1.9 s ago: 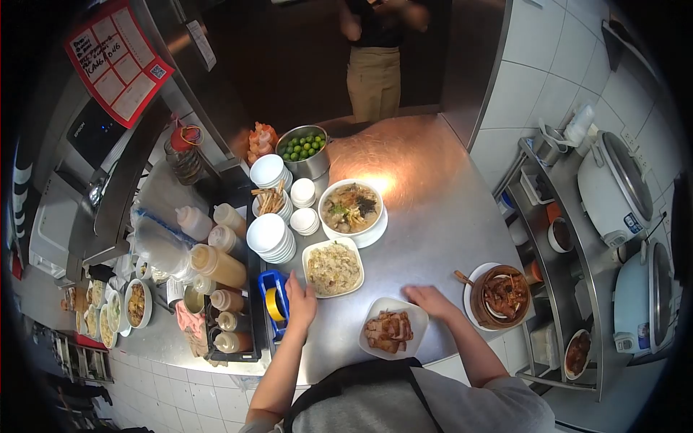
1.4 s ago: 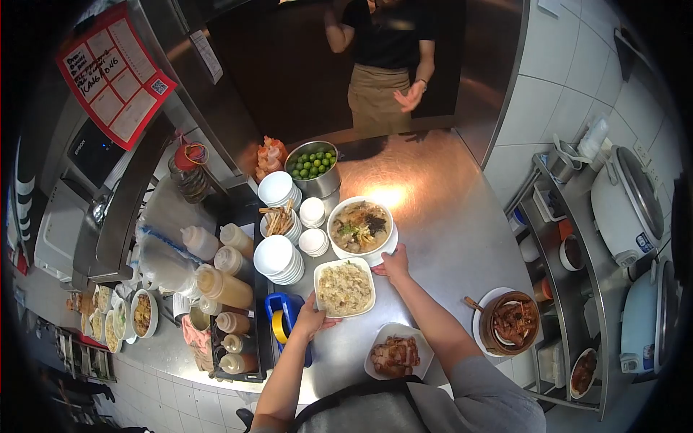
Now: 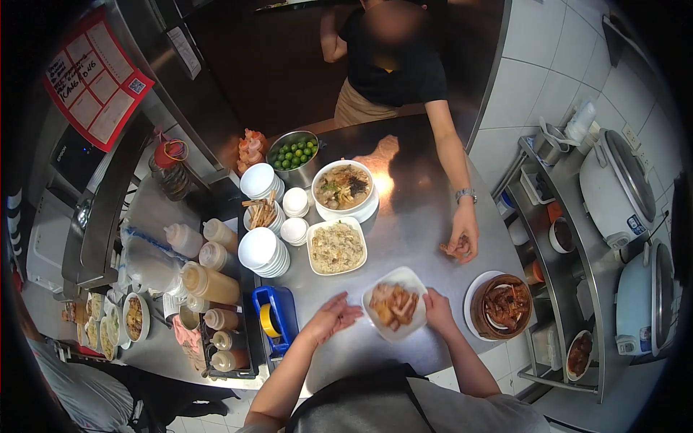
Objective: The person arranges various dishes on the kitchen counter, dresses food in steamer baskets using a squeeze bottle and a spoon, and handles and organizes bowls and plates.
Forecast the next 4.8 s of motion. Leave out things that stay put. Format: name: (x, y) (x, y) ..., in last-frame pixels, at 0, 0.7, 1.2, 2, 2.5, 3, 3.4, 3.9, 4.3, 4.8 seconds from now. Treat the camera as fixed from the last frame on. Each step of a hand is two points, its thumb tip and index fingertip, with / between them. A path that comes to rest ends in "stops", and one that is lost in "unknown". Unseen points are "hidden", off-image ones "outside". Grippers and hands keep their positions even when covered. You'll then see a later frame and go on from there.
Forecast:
square white dish of roast pork: (394, 304) (392, 232) stops
wooden clothespin: (447, 249) (447, 249) (447, 249) (429, 227) hidden hidden hidden hidden hidden hidden
left hand: (344, 301)/(347, 294) (361, 310)/(365, 302) (442, 299)/(447, 288) (373, 330)/(378, 321) (277, 406)/(286, 395) outside (87, 362)/(89, 370) (99, 346)/(102, 343) (133, 355)/(137, 351) (126, 353)/(130, 352)
right hand: (424, 295)/(422, 294) (418, 261)/(420, 264) (496, 315)/(503, 308) (433, 233)/(435, 227) (259, 198)/(255, 186) (138, 369)/(135, 368) (59, 324)/(55, 325) (105, 337)/(105, 326) (158, 358)/(159, 349) (146, 342)/(154, 337)

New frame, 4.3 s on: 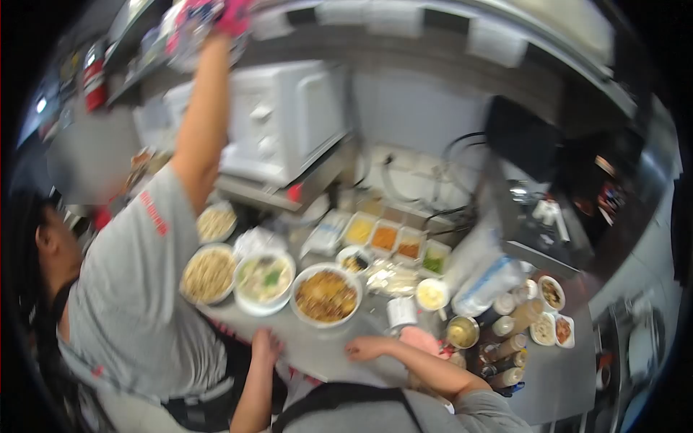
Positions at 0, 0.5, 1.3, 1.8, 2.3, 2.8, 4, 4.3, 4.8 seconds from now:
round white bowl of brown stir-fry: (326, 296) (326, 296) (340, 345) (339, 339) (339, 339) (339, 341) (364, 359) (364, 359) (355, 351)
left hand: (268, 329)/(267, 325) (264, 322)/(253, 319) (315, 358)/(312, 347) (304, 344)/(306, 346) (287, 331)/(289, 330) (305, 332)/(309, 338) (385, 329)/(384, 330) (383, 329)/(385, 329) (333, 320)/(333, 318)
right hand: (350, 360)/(345, 349) (339, 334)/(341, 331) (429, 254)/(432, 252) (432, 257)/(432, 254) (421, 244)/(424, 242) (353, 317)/(350, 314) (388, 329)/(391, 331) (386, 332)/(394, 333) (402, 356)/(405, 357)

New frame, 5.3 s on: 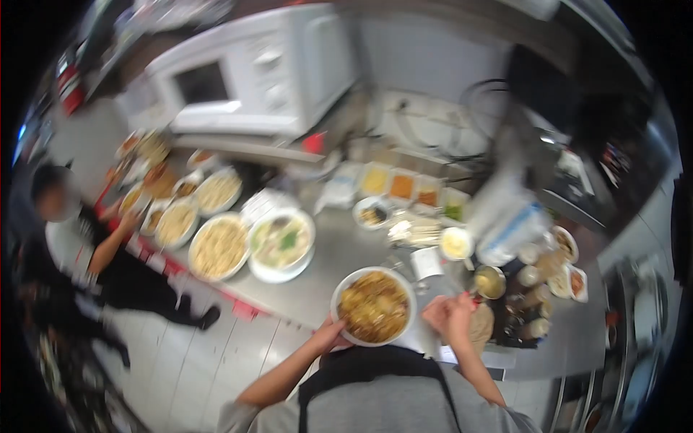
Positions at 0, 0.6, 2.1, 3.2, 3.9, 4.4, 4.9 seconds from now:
round white bowl of brown stir-fry: (374, 306) (463, 328) (581, 328) stops
round white bowl of fried rice: (177, 223) (177, 223) (177, 223) (177, 223) (177, 223) (286, 262) (514, 334)
left hand: (349, 320)/(347, 307) (408, 331)/(415, 299) (204, 316)/(199, 312) (176, 236)/(180, 239) (178, 248)/(182, 243) (268, 294)/(276, 284) (512, 346)/(509, 331)
right hand: (440, 311)/(442, 310) (492, 331)/(476, 320) (568, 342)/(570, 345) (417, 400)/(418, 401) (358, 356)/(366, 363) (351, 281)/(346, 269) (570, 348)/(563, 335)

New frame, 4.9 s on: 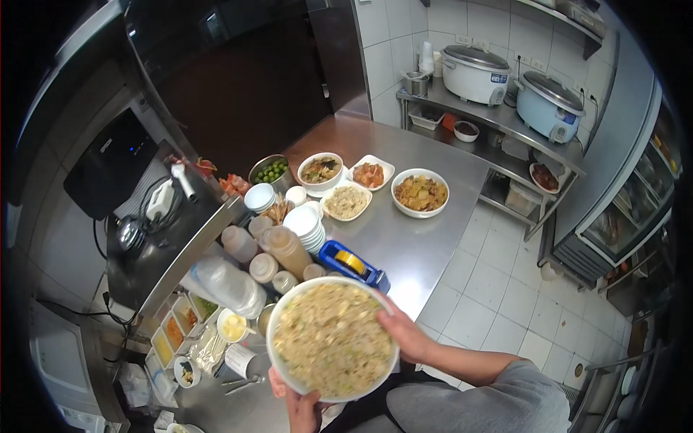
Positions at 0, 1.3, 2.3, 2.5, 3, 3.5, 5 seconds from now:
round white bowl of brown stir-fry: (420, 193) (430, 164) (384, 136) stops
round white bowl of fried rice: (332, 339) (441, 212) (433, 152) stops
left hand: (313, 389)/(306, 368) (440, 233)/(422, 227) (446, 184)/(436, 194) (466, 281)/(463, 278) (464, 424)/(463, 418) outside outside
right hand: (378, 312)/(366, 294) (449, 169)/(444, 165) (400, 126)/(397, 121) (421, 137)/(414, 131) (433, 354)/(427, 359) outside outside

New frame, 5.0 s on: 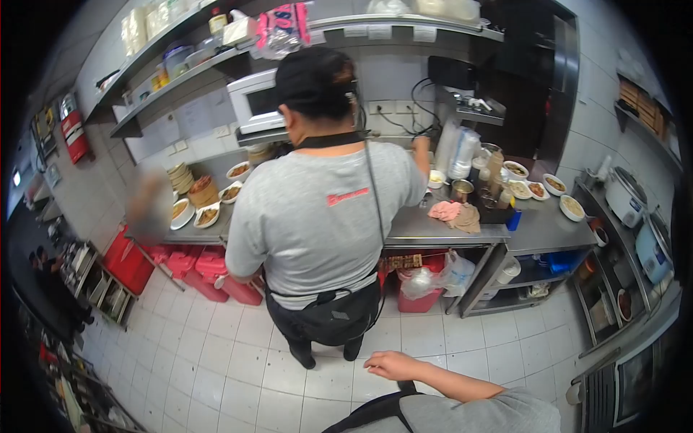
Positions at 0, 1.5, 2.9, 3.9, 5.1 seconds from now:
square white dish of braised eggplant: (207, 216) (207, 216) (207, 216) (284, 176) (410, 195)
square white dish of braised eggplant: (231, 193) (231, 193) (231, 193) (232, 195) (281, 227)
bundle of pink and brown cloths: (455, 214) (452, 210) hidden hidden (445, 195)
left hand: (314, 419)/(316, 422) (335, 305)/(335, 305) (237, 238)/(234, 242) (223, 203)/(226, 207) (271, 238)/(267, 243)
right hand: (371, 372)/(367, 367) (453, 216)/(457, 217) (256, 198)/(255, 199) (298, 162)/(296, 163) (420, 171)/(422, 176)

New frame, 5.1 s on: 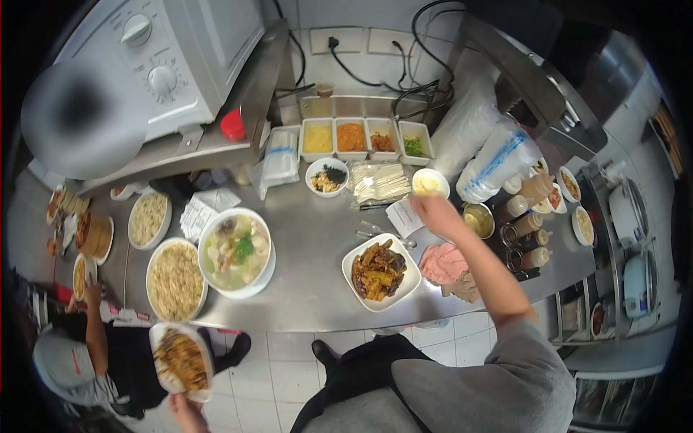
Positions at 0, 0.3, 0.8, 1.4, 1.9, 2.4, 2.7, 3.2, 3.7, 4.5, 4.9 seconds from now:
square white dish of braised eggplant: (182, 360) (311, 331) (321, 273) (330, 264) (330, 264) (330, 264) (330, 264) (330, 264) (329, 269) (309, 308) (314, 305)
bundle of pink and brown cloths: (449, 270) (449, 270) (449, 270) (449, 270) (449, 270) (449, 270) (449, 270) (449, 270) (458, 266) (365, 212) (312, 242)
left hand: (179, 388)/(177, 381) (295, 355)/(291, 348) (323, 304)/(319, 300) (307, 355)/(309, 347) (298, 379)/(300, 374) (290, 381)/(290, 376) (289, 379)/(290, 374) (322, 318)/(315, 305) (317, 293)/(305, 279) (276, 324)/(280, 310) (276, 298)/(276, 305)
right hand: (415, 203)/(417, 207) (364, 158)/(362, 156) (423, 165)/(419, 165) (423, 189)/(424, 186) (411, 226)/(409, 224) (376, 256)/(374, 253) (324, 249)/(319, 247) (329, 265)/(317, 252) (459, 277)/(461, 273) (382, 159)/(378, 156) (293, 270)/(294, 265)

